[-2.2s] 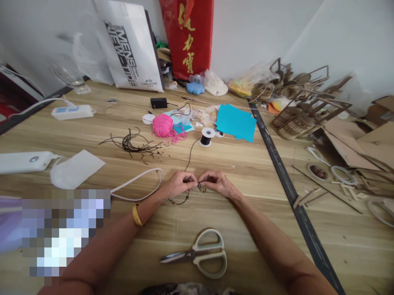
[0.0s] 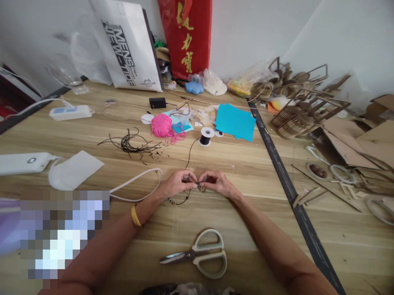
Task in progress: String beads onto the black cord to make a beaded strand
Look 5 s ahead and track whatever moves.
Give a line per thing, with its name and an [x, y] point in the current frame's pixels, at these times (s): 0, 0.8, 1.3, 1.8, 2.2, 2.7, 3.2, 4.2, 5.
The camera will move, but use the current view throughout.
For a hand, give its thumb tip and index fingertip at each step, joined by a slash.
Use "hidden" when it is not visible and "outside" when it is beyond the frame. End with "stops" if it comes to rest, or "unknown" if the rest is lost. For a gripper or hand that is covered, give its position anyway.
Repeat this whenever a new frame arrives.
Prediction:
left hand: [199, 187]/[196, 183] [198, 185]/[195, 186] [197, 186]/[196, 185] [198, 186]/[196, 185] [200, 187]/[198, 182] [194, 188]/[198, 180] [196, 190]/[195, 188] [187, 202]/[184, 201] [175, 210]/[176, 202]

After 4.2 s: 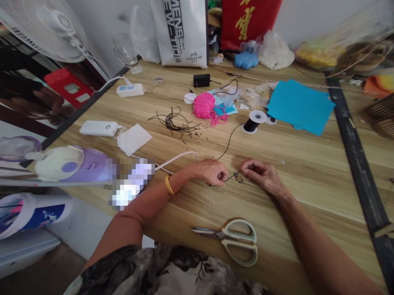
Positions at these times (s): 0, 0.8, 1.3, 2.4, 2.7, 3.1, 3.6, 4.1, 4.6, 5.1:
black cord with beads: [224, 181] [220, 180] [219, 181] [227, 173] [225, 173] [217, 175] [215, 176] [213, 177] [212, 178] [215, 176]
left hand: [222, 186]/[219, 184] [209, 191]/[211, 183] [207, 180]/[210, 180] [220, 183]/[216, 179] [213, 179]/[214, 180] [218, 170]/[217, 173] [231, 170]/[230, 169] [208, 173]/[207, 175] [201, 166]/[201, 171] [207, 164]/[208, 166]

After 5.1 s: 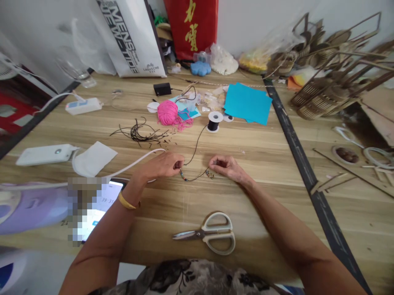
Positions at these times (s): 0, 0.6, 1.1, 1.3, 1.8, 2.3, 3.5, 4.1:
black cord with beads: [187, 179] [187, 176] [188, 177] [192, 178] [192, 180] [191, 178] [194, 179] [195, 181]
left hand: [177, 170]/[178, 171] [175, 171]/[181, 167] [186, 165]/[189, 163] [205, 167]/[207, 163] [208, 171]/[205, 171] [203, 160]/[200, 162] [205, 166]/[205, 166] [206, 169]/[203, 169]
right hand: [210, 167]/[211, 169] [210, 168]/[211, 169] [210, 168]/[211, 169] [210, 168]/[210, 170] [209, 169]/[208, 170] [205, 175]/[204, 170] [211, 166]/[210, 166] [218, 172]/[218, 172]

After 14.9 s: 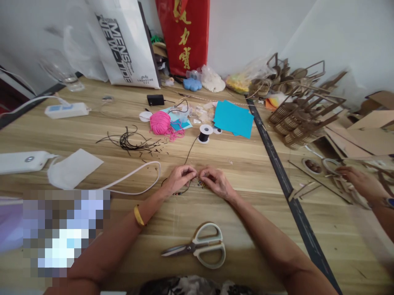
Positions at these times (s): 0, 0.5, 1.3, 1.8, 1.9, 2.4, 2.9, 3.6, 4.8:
right hand: [201, 178]/[200, 180] [203, 179]/[200, 179] [200, 181]/[199, 181] [201, 180]/[199, 182] [201, 180]/[199, 182] [204, 179]/[203, 179] [207, 188]/[206, 189] [209, 182]/[208, 183] [205, 181]/[205, 179]

